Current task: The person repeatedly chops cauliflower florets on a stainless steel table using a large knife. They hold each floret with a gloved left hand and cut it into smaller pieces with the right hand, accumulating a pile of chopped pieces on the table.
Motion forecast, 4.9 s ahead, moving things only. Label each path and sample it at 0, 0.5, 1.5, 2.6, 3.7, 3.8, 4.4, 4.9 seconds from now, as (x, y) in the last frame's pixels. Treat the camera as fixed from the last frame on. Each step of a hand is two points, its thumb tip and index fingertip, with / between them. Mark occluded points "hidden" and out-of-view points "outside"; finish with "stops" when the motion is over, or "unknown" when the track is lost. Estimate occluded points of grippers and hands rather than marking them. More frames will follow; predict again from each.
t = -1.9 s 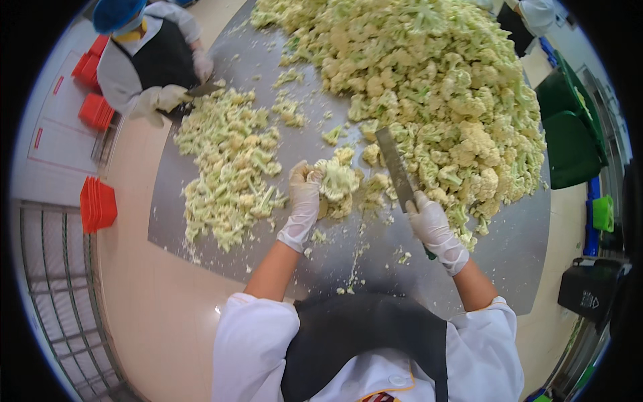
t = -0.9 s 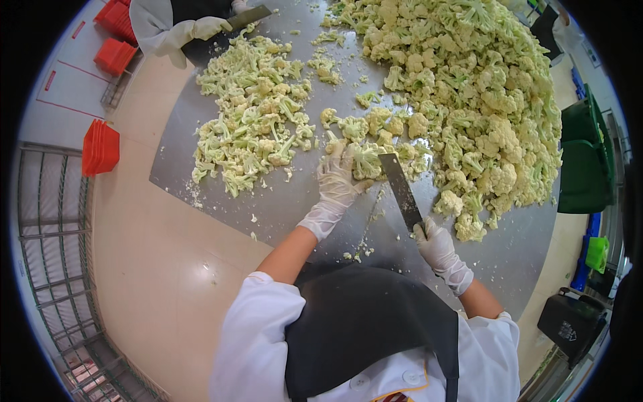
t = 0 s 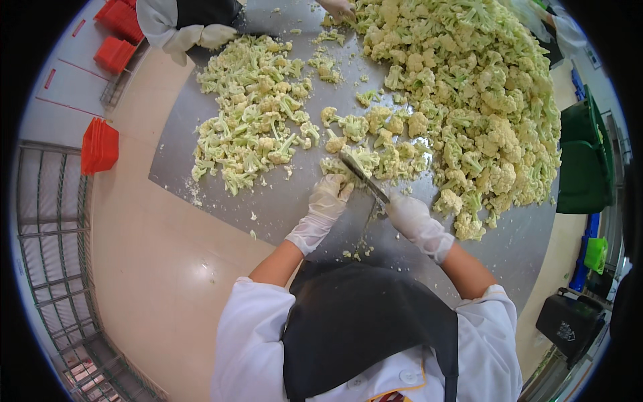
large knife with green handle: (374, 187) (399, 195) (376, 194) (404, 183) (372, 190) (373, 188) (376, 189) (394, 175)
branched cauliflower chunk: (347, 167) (361, 170) (354, 178) hidden hidden hidden hidden hidden
small cauliflower floret: hidden hidden hidden (380, 190) (348, 177) (351, 176) (352, 175) hidden
left hand: (348, 187)/(343, 177) (350, 185)/(348, 162) (356, 190)/(347, 177) (380, 189)/(375, 163) (346, 180)/(344, 176) (347, 181)/(345, 177) (361, 195)/(363, 186) (350, 141)/(351, 126)
right hand: (390, 207)/(395, 205) (409, 221)/(416, 222) (389, 215)/(396, 214) (410, 205)/(415, 207) (386, 211)/(393, 211) (386, 210)/(393, 212) (388, 205)/(395, 208) (403, 197)/(410, 197)

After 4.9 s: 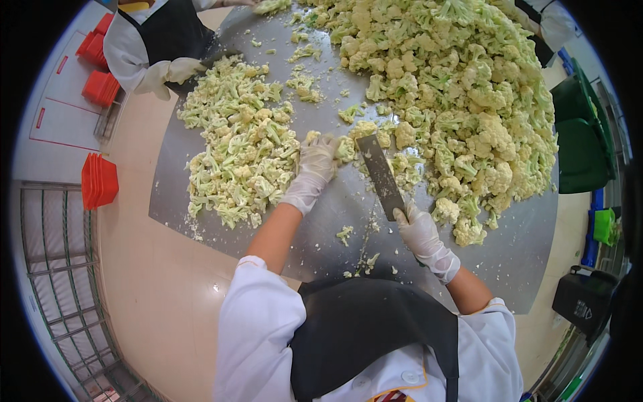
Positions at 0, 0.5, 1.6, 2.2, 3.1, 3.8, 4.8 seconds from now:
large knife with green handle: (387, 190) (378, 195) (367, 183) (424, 186) (377, 192) (366, 198) (403, 167)
green-stemmed cauliflower floret: (343, 150) (344, 173) (341, 170) hidden hidden hidden hidden
pale cauliflower floret: (363, 131) (363, 131) (363, 131) (363, 131) (350, 175) (338, 184) hidden
left hand: (340, 158)/(338, 144) (347, 178)/(342, 171) (336, 173)/(337, 171) (320, 153)/(324, 133) (350, 190)/(346, 179) (342, 195)/(336, 183) (361, 139)/(361, 121)
right hand: (398, 211)/(405, 210) (391, 218)/(398, 215) (384, 204)/(389, 201) (426, 205)/(430, 207) (389, 212)/(397, 210) (382, 218)/(390, 218) (409, 190)/(414, 194)

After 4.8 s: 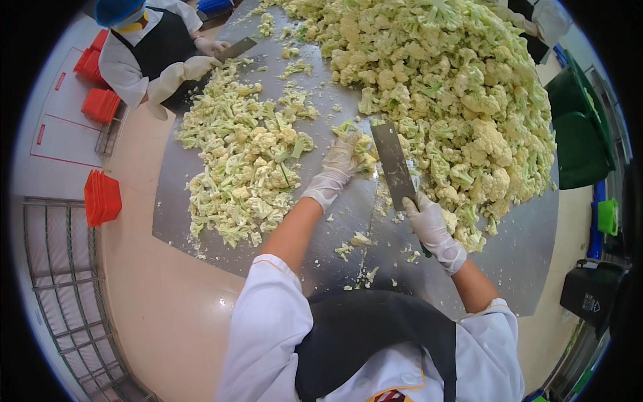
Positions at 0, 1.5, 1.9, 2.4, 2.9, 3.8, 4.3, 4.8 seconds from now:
large knife with green handle: (399, 179) (355, 205) (404, 189) (391, 195) (426, 195) (392, 204) (366, 187) (361, 186)
left hand: (356, 153)/(356, 134) (343, 207)/(333, 194) (368, 180)/(367, 164) (359, 178)/(357, 171) (365, 186)/(361, 162) (327, 178)/(315, 169) (329, 175)/(328, 168) (340, 177)/(330, 160)
right hand: (406, 202)/(412, 205) (369, 223)/(378, 222) (411, 210)/(418, 212) (401, 214)/(409, 215) (428, 217)/(432, 220) (403, 226)/(411, 227) (382, 207)/(391, 209) (382, 205)/(385, 203)

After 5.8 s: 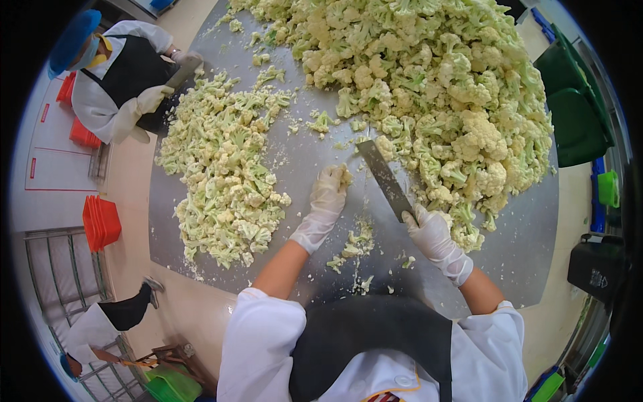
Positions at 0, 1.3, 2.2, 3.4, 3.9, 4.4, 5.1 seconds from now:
large knife with green handle: (392, 191) (426, 170) (379, 207) (362, 200) (420, 189) (406, 189) (405, 206)
large cauliflower head section: (397, 5) (397, 5) (397, 5) (397, 5) (397, 5) outside (360, 212)
round cauliflower floret: (386, 148) (386, 148) (344, 189) (335, 194) hidden hidden hidden
left hand: (350, 179)/(344, 168) (358, 148)/(351, 123) (337, 198)/(339, 187) (344, 202)/(337, 186) (291, 116)/(278, 98) (426, 16)/outside (346, 208)/(338, 187)
right hand: (404, 214)/(413, 215) (428, 193)/(432, 192) (397, 228)/(406, 227) (375, 215)/(384, 215) (423, 208)/(426, 213) (411, 212)/(414, 222) (417, 234)/(426, 237)

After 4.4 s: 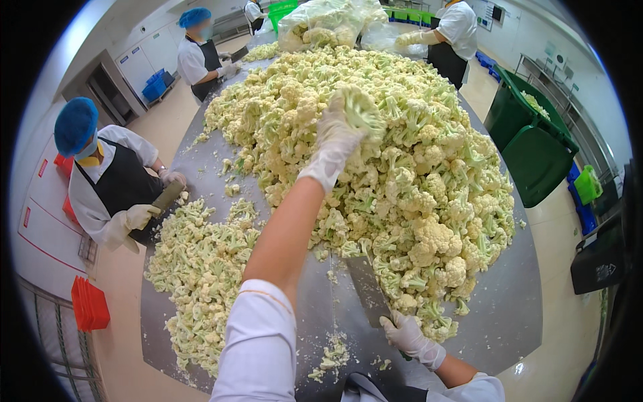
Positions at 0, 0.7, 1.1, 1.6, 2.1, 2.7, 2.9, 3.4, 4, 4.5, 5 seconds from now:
large knife with green handle: (374, 299) (374, 316) (355, 328) (372, 323) (361, 325) (367, 324) (354, 315) (351, 319) (351, 318) (355, 324) (354, 331)
large cauliflower head section: (357, 116) (332, 329) (338, 326) (343, 327) (347, 331) (351, 331) (349, 333) (342, 330) (341, 330) (333, 328) (332, 332)
left hand: (369, 131)/(347, 102) (320, 326)/(309, 310) (331, 335)/(322, 326) (343, 329)/(327, 320) (344, 335)/(330, 325) (339, 334)/(333, 327) (341, 337)/(334, 327) (337, 339)/(331, 329) stops
right hand: (381, 320)/(387, 326) (389, 338)/(399, 338) (378, 347)/(388, 344) (388, 344)/(398, 340) (383, 340)/(390, 337) (393, 339)/(395, 336) (379, 331)/(381, 325) (372, 332)/(376, 324) (368, 333)/(375, 326) (364, 336)/(373, 332) (365, 342)/(374, 340)

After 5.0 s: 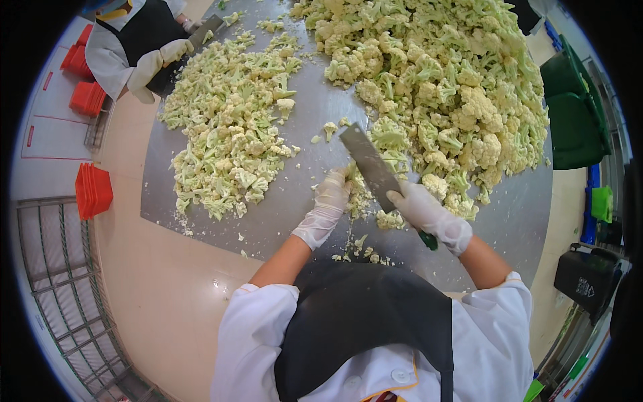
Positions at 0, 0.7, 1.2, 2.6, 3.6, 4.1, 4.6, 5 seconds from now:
large knife with green handle: (380, 178) (368, 187) (371, 179) (408, 156) (354, 156) (356, 165) (431, 174) (426, 174)
left hand: (355, 185)/(354, 176) (346, 185)/(340, 184) (358, 194)/(351, 178) (371, 180)/(371, 152) (324, 146)/(320, 142) (326, 147)/(320, 139) (333, 118)/(323, 106) (318, 139)/(317, 131)
right hand: (389, 193)/(397, 195) (386, 209)/(397, 210) (390, 195)/(398, 191) (419, 180)/(424, 181) (371, 177)/(381, 178) (370, 178)/(378, 177) (433, 194)/(436, 196) (430, 197)/(434, 198)

